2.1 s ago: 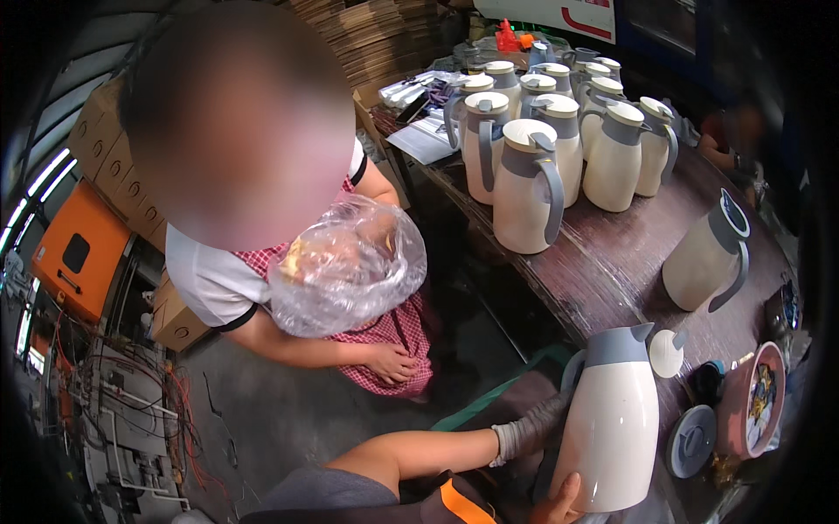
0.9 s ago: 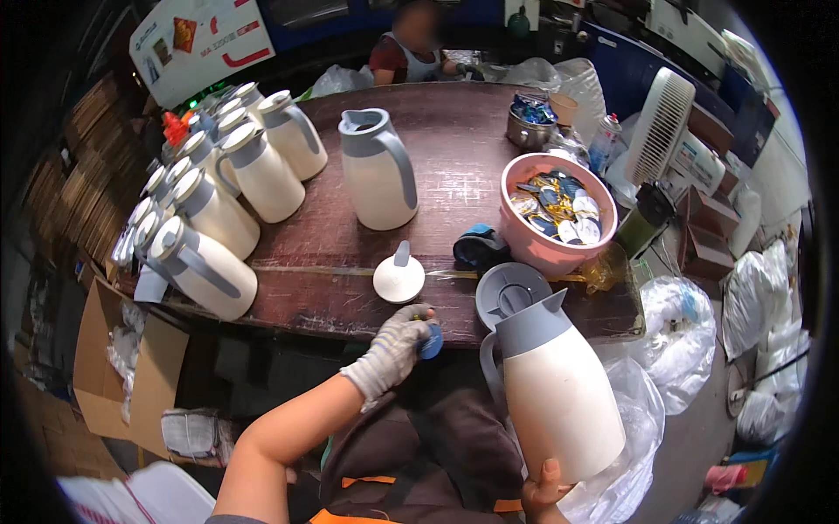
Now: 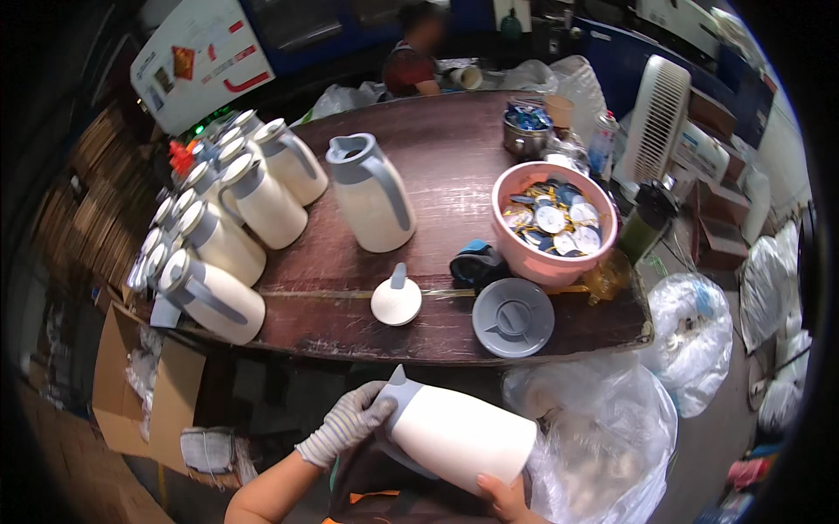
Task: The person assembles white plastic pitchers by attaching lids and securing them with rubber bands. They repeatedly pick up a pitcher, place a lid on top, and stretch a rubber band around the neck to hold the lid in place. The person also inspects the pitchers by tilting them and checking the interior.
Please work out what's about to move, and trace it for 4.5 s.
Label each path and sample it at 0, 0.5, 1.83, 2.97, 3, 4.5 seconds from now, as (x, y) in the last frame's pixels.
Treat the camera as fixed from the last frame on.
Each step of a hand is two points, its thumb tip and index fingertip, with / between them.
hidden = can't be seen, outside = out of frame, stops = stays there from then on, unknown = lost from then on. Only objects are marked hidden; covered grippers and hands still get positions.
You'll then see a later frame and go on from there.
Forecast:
white pitcher with grey handle: (456, 434) (435, 438) (441, 439) (432, 436) (434, 436) (382, 409)
white lid with grey lever: (396, 300) (396, 300) (396, 300) (433, 283) (439, 286) (445, 297)
left hand: (393, 399)/(395, 391) (380, 402)/(393, 414) (384, 393)/(397, 401) (434, 314)/(409, 273) (437, 316)/(412, 271) (319, 407)/(332, 407)
right hand: (478, 473)/(473, 458) (461, 459)/(460, 448) (440, 483)/(446, 471) (436, 484)/(443, 471) (437, 484)/(443, 471) (451, 431)/(462, 405)

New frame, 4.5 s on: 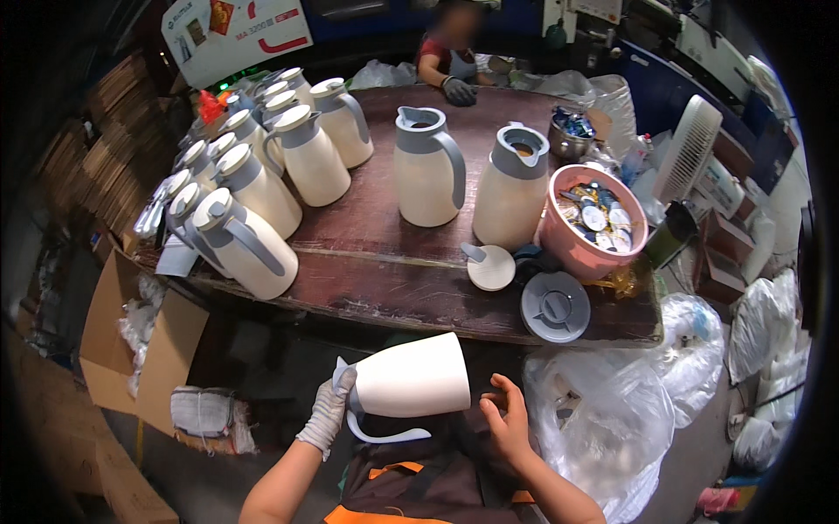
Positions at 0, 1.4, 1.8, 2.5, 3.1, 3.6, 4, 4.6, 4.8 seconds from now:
white pitcher with grey handle: (406, 380) (300, 390) (340, 393) (308, 445) stops
left hand: (350, 371)/(358, 373) (318, 469)/(314, 467) (318, 471)/(315, 473) (310, 491)/(307, 492) (312, 491)/(310, 492) (313, 480)/(312, 481) stops
right hand: (485, 404)/(496, 379) (370, 386)/(376, 390) (403, 406)/(405, 401) (393, 432)/(398, 428) (405, 307)/(389, 277) (397, 306)/(385, 274) stops

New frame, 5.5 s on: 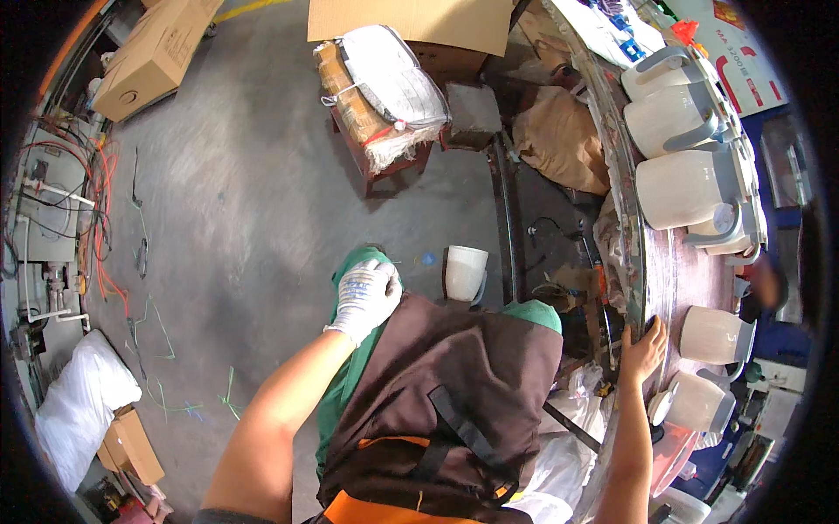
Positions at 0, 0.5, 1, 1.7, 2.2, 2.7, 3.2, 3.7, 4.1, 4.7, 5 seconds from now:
left hand: (395, 282)/(391, 277) (396, 280)/(390, 276) (397, 282)/(393, 275) (400, 279)/(395, 274) (401, 278)/(395, 274) (389, 285)/(382, 283) (391, 279)/(386, 274) (362, 269)/(353, 269) (367, 261)/(358, 265) (349, 279)/(344, 277) (359, 266)/(352, 263)

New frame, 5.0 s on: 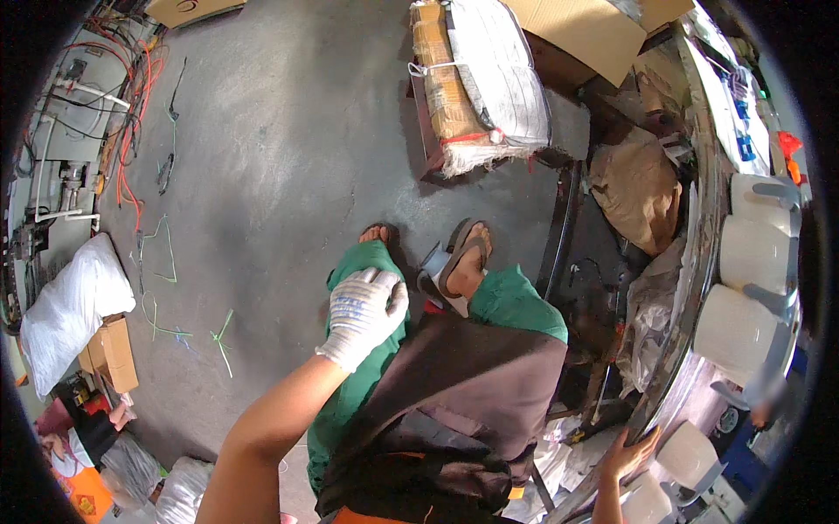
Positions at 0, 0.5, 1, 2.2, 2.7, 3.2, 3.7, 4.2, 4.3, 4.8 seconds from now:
white pitcher with grey handle: (443, 278) (443, 278) (443, 278) (443, 278) (433, 261) (441, 283) (450, 233) (556, 447) outside (514, 504)
left hand: (400, 290)/(393, 284) (394, 298)/(386, 295) (389, 293)/(382, 289) (387, 286)/(376, 286) (416, 246)/(410, 245) (422, 282)/(426, 267) (428, 221)/(421, 205) (495, 479)/(462, 425) outside/(423, 473) (459, 488)/(457, 434)
right hand: (631, 430)/(661, 427) (631, 430)/(660, 428) (629, 434)/(658, 432) (632, 430)/(661, 428) (622, 443)/(656, 442) (621, 440)/(655, 439) (630, 433)/(661, 435) (542, 422)/(561, 394) (560, 438)/(575, 417) outside/(535, 520)

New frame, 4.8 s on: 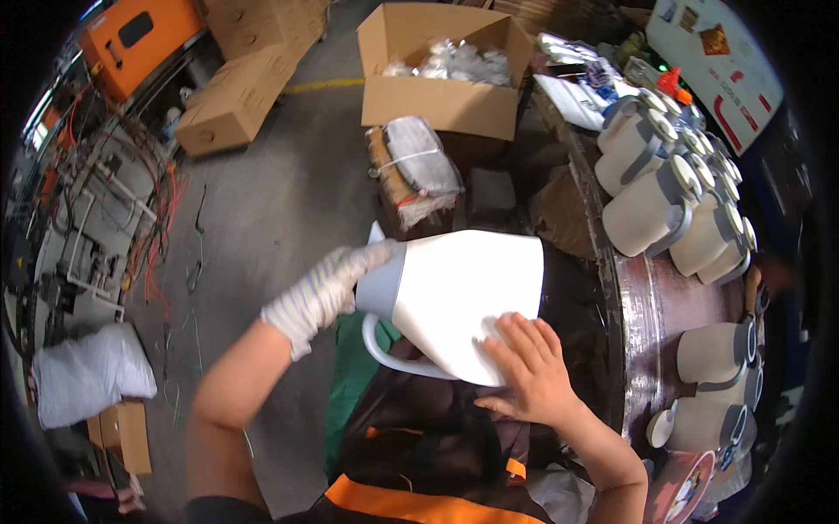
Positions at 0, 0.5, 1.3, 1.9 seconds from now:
white pitcher with grey handle: (452, 304) (430, 357) (447, 390) (474, 363)
left hand: (390, 247)/(396, 259) (413, 307)/(403, 313) (456, 340)/(443, 342) (475, 425)/(490, 384)
right hand: (483, 394)/(491, 338) (481, 399)/(472, 365) (495, 395)/(491, 361) (509, 380)/(515, 377)

